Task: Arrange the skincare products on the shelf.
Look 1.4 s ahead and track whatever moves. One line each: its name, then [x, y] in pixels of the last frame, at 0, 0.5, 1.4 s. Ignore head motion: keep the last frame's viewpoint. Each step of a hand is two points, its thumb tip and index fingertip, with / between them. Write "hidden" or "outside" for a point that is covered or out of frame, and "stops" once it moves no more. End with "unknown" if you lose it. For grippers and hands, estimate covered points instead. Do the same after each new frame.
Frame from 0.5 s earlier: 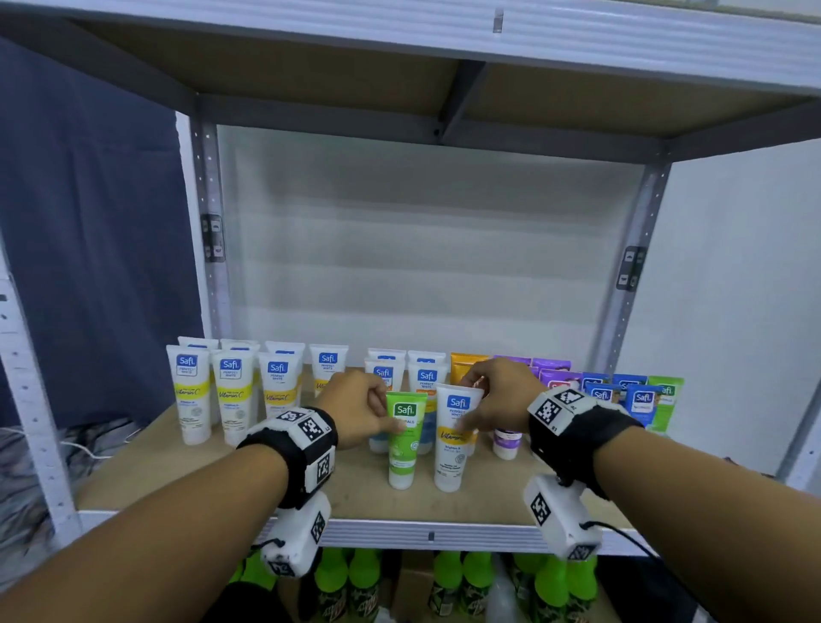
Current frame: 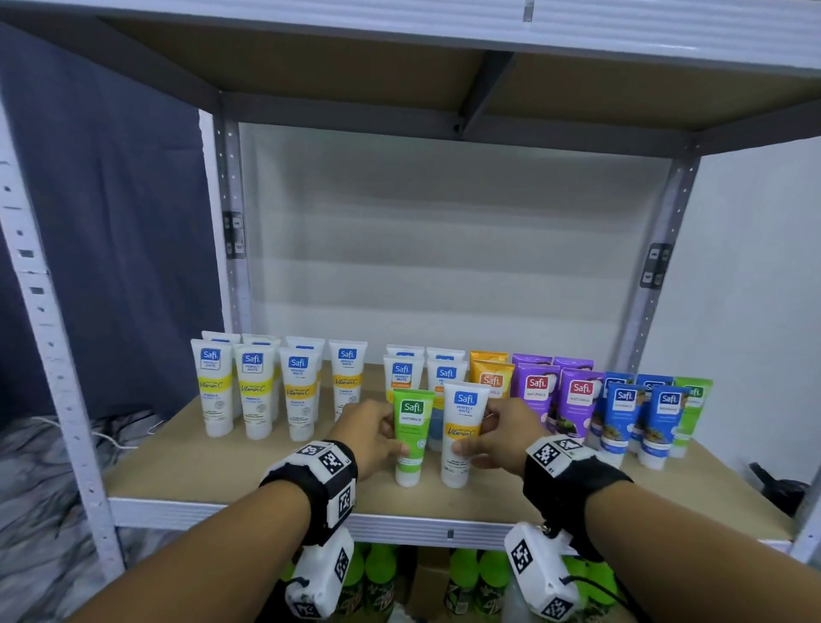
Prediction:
green Safi tube: [410, 437] [332, 430] [291, 421]
white Safi tube with yellow band: [460, 433] [382, 427] [346, 402]
left hand: [410, 451]/[408, 433] [329, 441]/[330, 425] [288, 429]/[289, 413]
right hand: [452, 452]/[462, 424] [373, 445]/[385, 424] [339, 409]/[353, 394]

